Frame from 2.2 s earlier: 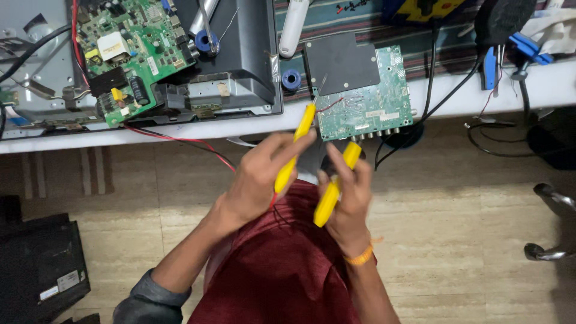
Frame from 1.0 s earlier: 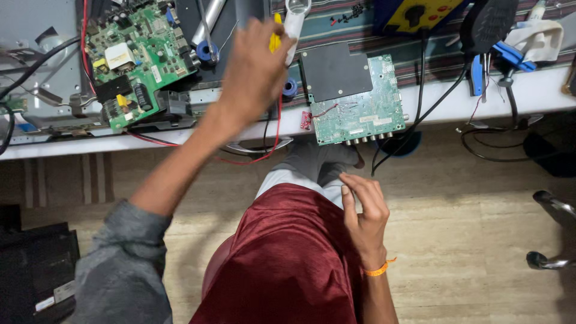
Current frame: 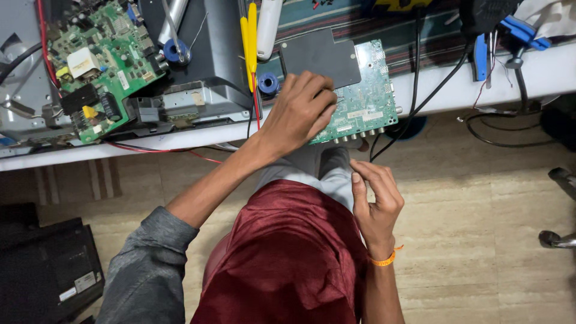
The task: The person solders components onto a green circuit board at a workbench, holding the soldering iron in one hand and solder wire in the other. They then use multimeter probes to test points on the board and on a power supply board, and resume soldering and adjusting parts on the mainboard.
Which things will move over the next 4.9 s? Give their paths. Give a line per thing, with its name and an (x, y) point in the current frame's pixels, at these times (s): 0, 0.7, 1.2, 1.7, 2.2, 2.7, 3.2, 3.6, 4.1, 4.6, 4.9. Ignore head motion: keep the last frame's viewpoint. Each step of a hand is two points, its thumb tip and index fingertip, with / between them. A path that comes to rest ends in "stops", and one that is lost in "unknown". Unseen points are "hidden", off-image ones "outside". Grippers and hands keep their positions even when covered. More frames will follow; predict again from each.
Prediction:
blue solder wire spool: (268, 84) (268, 84) (267, 73) (359, 63) (352, 70) stops
right hand: (355, 173)/(354, 162) (318, 113)/(321, 99) (271, 84)/(273, 59) (361, 79)/(359, 46) (345, 88)/(353, 56) (349, 80)/(355, 51) (546, 70)/(521, 72) outside outside outside (398, 173)/(416, 174)

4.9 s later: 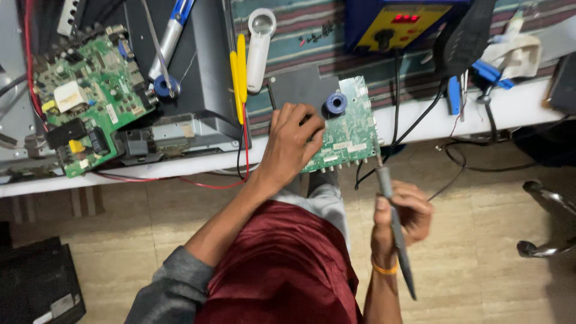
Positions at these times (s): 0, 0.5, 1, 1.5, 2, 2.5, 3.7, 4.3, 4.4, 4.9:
gray soldering iron: (390, 200) (361, 192) (359, 194) (355, 192) (355, 192) (358, 193) (377, 195) (378, 196) (377, 196) (382, 194)
right hand: (383, 197)/(399, 198) (349, 181)/(363, 176) (345, 176)/(354, 171) (341, 175)/(350, 170) (339, 175)/(349, 171) (343, 176)/(354, 171) (358, 177)/(368, 173) (355, 178)/(365, 170) stops

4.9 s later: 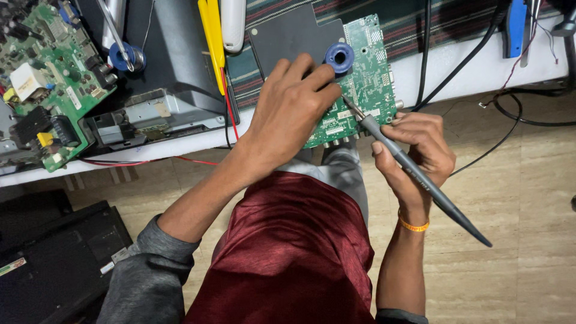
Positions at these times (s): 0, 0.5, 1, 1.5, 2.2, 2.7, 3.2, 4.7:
gray soldering iron: (406, 161) (411, 160) (411, 159) (408, 163) (406, 162) (406, 162) (406, 161) (419, 155)
right hand: (374, 141)/(386, 128) (381, 140)/(394, 132) (382, 141)/(395, 133) (378, 143)/(389, 134) (375, 142)/(389, 131) (373, 142)/(387, 134) (370, 140)/(383, 127) (391, 135)/(403, 127)

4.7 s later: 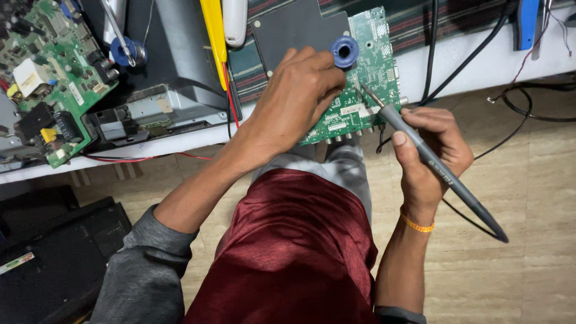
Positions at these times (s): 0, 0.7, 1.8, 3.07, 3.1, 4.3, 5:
blue solder wire spool: (344, 52) (344, 52) (303, 77) (338, 156) (338, 156) (302, 103) (305, 103)
gray soldering iron: (424, 151) (415, 151) (397, 136) (394, 172) (394, 174) (418, 153) (415, 156)
left hand: (338, 94)/(339, 86) (337, 105)/(344, 89) (318, 90)/(297, 76) (345, 156)/(351, 133) (346, 157)/(352, 135) (324, 95)/(321, 89) (324, 100)/(320, 91)
right hand: (396, 132)/(408, 123) (389, 137)/(410, 126) (368, 112)/(391, 112) (360, 151)/(384, 156) (361, 152)/(385, 157) (393, 137)/(412, 123) (382, 137)/(393, 130)

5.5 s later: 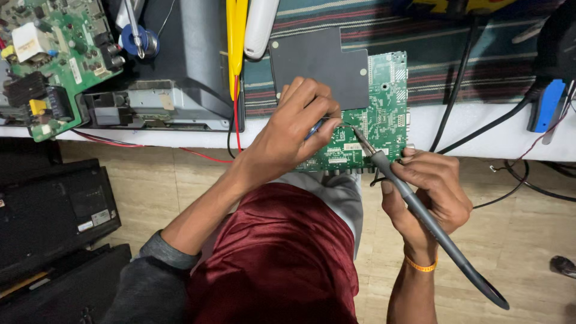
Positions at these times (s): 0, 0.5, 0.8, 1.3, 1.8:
blue solder wire spool: (315, 128) (315, 128) (309, 105) (299, 92) (304, 105)
left hand: (338, 129)/(334, 116) (338, 126)/(335, 115) (331, 96)/(324, 88) (342, 120)/(334, 94) (323, 140)/(334, 126)
right hand: (385, 175)/(398, 168) (384, 174)/(396, 168) (398, 176)/(409, 169) (404, 176)/(412, 168) (403, 177)/(413, 165)

